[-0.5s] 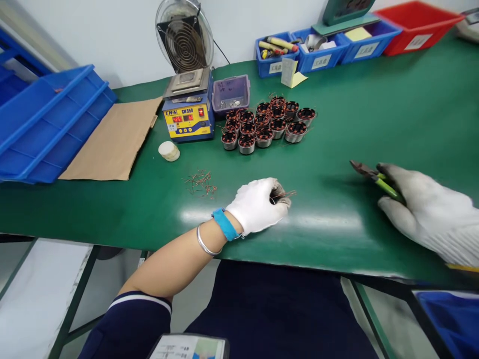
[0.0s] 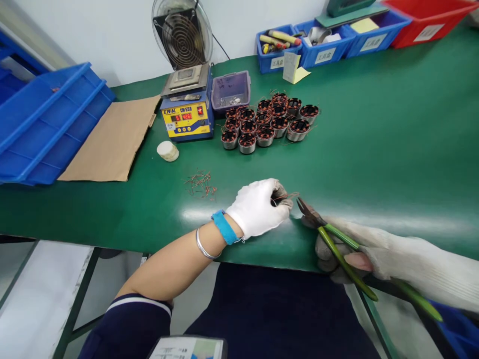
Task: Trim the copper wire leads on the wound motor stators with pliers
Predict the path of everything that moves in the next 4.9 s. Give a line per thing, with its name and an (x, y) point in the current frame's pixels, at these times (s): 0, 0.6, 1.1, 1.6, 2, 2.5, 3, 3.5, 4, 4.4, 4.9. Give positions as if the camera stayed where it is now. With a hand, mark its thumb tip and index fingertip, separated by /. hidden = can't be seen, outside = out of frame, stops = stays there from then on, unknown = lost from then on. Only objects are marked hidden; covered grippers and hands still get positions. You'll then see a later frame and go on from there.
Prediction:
green-handled cutting pliers: (337, 242) (324, 223) (337, 216) (344, 218) (321, 231) (383, 205) (338, 235) (332, 228) (327, 222) (324, 218) (324, 218)
copper-wound motor stator: (278, 198) (278, 200) (267, 206) (269, 212) (265, 204) (264, 208) (267, 203) (268, 203) (263, 212) (257, 213) hidden
left hand: (288, 202)/(281, 200) (285, 202)/(280, 204) (279, 219)/(277, 186) (266, 213)/(284, 202) (275, 213)/(266, 188) (275, 210)/(263, 195) (275, 199)/(273, 204) (274, 199)/(278, 201) (275, 178)/(270, 175) (256, 156)/(249, 156) (270, 168)/(262, 163)
right hand: (335, 250)/(306, 236) (309, 235)/(294, 223) (328, 221)/(307, 205) (334, 223)/(318, 206) (308, 249)/(283, 218) (355, 208)/(351, 188) (325, 240)/(298, 225) unknown

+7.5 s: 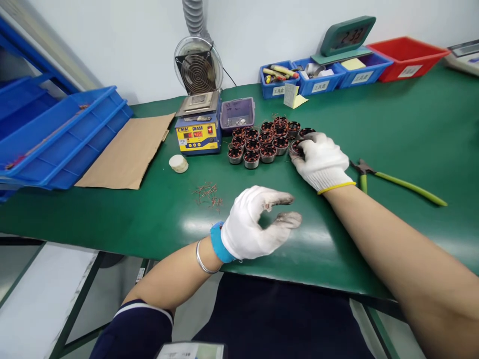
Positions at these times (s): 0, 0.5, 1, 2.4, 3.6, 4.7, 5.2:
copper-wound motor stator: (298, 152) (285, 208) (283, 214) (274, 207) (275, 210) (279, 219) (277, 216)
left hand: (295, 220)/(292, 204) (297, 224)/(279, 171) (296, 230)/(284, 176) (288, 219)/(267, 167) (288, 220)/(272, 170) (293, 234)/(287, 217) (293, 233)/(286, 210)
right hand: (292, 155)/(297, 149) (290, 204)/(283, 207) (312, 189)/(310, 183) (285, 208)/(281, 212) (291, 215)/(295, 219) (297, 233)/(292, 236) (288, 215)/(303, 229)

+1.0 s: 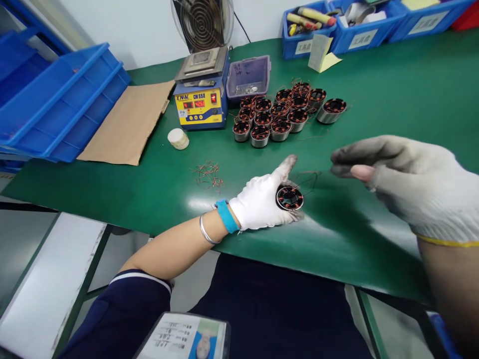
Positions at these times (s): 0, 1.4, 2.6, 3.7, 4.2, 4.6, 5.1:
copper-wound motor stator: (289, 198) (279, 190) (280, 194) (284, 203) (281, 201) (277, 204) (300, 214)
left hand: (302, 216)/(295, 155) (294, 205)/(276, 145) (294, 205)/(282, 148) (298, 220)/(292, 202) (297, 219)/(292, 195) (264, 190)/(260, 188) (285, 210)/(288, 203)
right hand: (329, 172)/(326, 165) (292, 193)/(287, 196) (298, 200)/(302, 204) (302, 220)/(296, 222) (294, 200)/(309, 216) (294, 203)/(304, 218) (298, 203)/(307, 218)

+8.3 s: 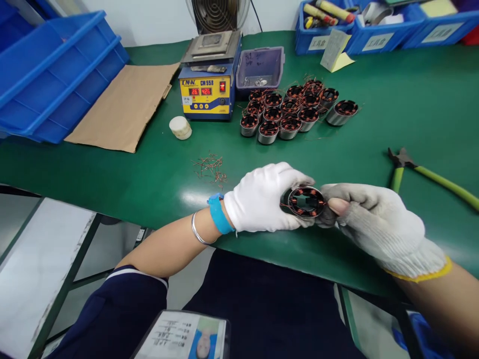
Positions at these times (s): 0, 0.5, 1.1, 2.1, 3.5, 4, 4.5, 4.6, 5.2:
copper-wound motor stator: (305, 202) (319, 182) (311, 185) (286, 191) (291, 200) (292, 200) (291, 198) (290, 198) (297, 203)
left hand: (313, 221)/(308, 184) (322, 227)/(324, 187) (314, 218)/(303, 189) (305, 197)/(283, 151) (288, 173)/(295, 170) (309, 217)/(288, 189) (301, 215)/(293, 190) (301, 215)/(293, 190) (302, 220)/(294, 151)
right hand: (322, 196)/(328, 221) (335, 191)/(332, 206) (325, 192)/(321, 206) (312, 196)/(307, 188) (312, 177)/(318, 178) (317, 197)/(316, 185) (306, 183)/(309, 184) (306, 191)/(309, 191) (301, 175)/(295, 160)

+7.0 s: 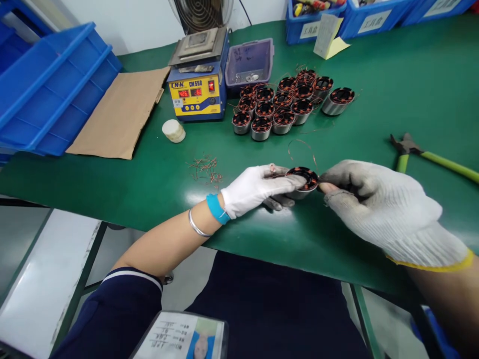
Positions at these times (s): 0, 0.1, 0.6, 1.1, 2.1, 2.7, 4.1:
copper-wound motor stator: (302, 182) (297, 184) (299, 185) (297, 188) (299, 181) (306, 183) (305, 205)
left hand: (308, 181)/(301, 183) (304, 182)/(299, 182) (279, 144)/(300, 172) (300, 178)/(299, 183) (301, 170)/(295, 168) (304, 225)/(304, 177) (323, 233)/(282, 198)
right hand: (323, 186)/(322, 189) (319, 189)/(320, 192) (321, 192)/(320, 196) (318, 191)/(313, 195) (315, 191)/(313, 191) (307, 197)/(317, 207) (313, 202)/(323, 210)

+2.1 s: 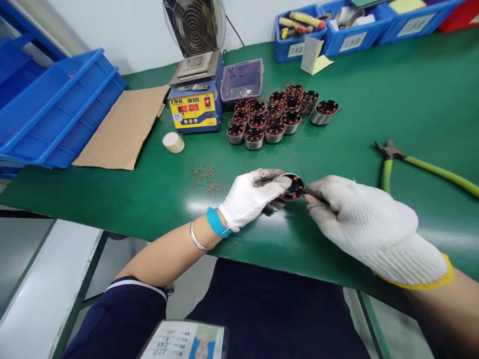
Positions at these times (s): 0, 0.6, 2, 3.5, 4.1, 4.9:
copper-wound motor stator: (291, 187) (295, 189) (294, 210) (282, 197) stops
left hand: (291, 177)/(287, 175) (291, 228)/(292, 184) (311, 235)/(273, 203) (301, 220)/(276, 149) (286, 214)/(295, 166) (283, 213)/(295, 171)
right hand: (307, 197)/(306, 196) (297, 202)/(309, 212) (300, 207)/(313, 214) (297, 196)/(280, 184) (296, 205)/(298, 187) (300, 207)/(310, 208)

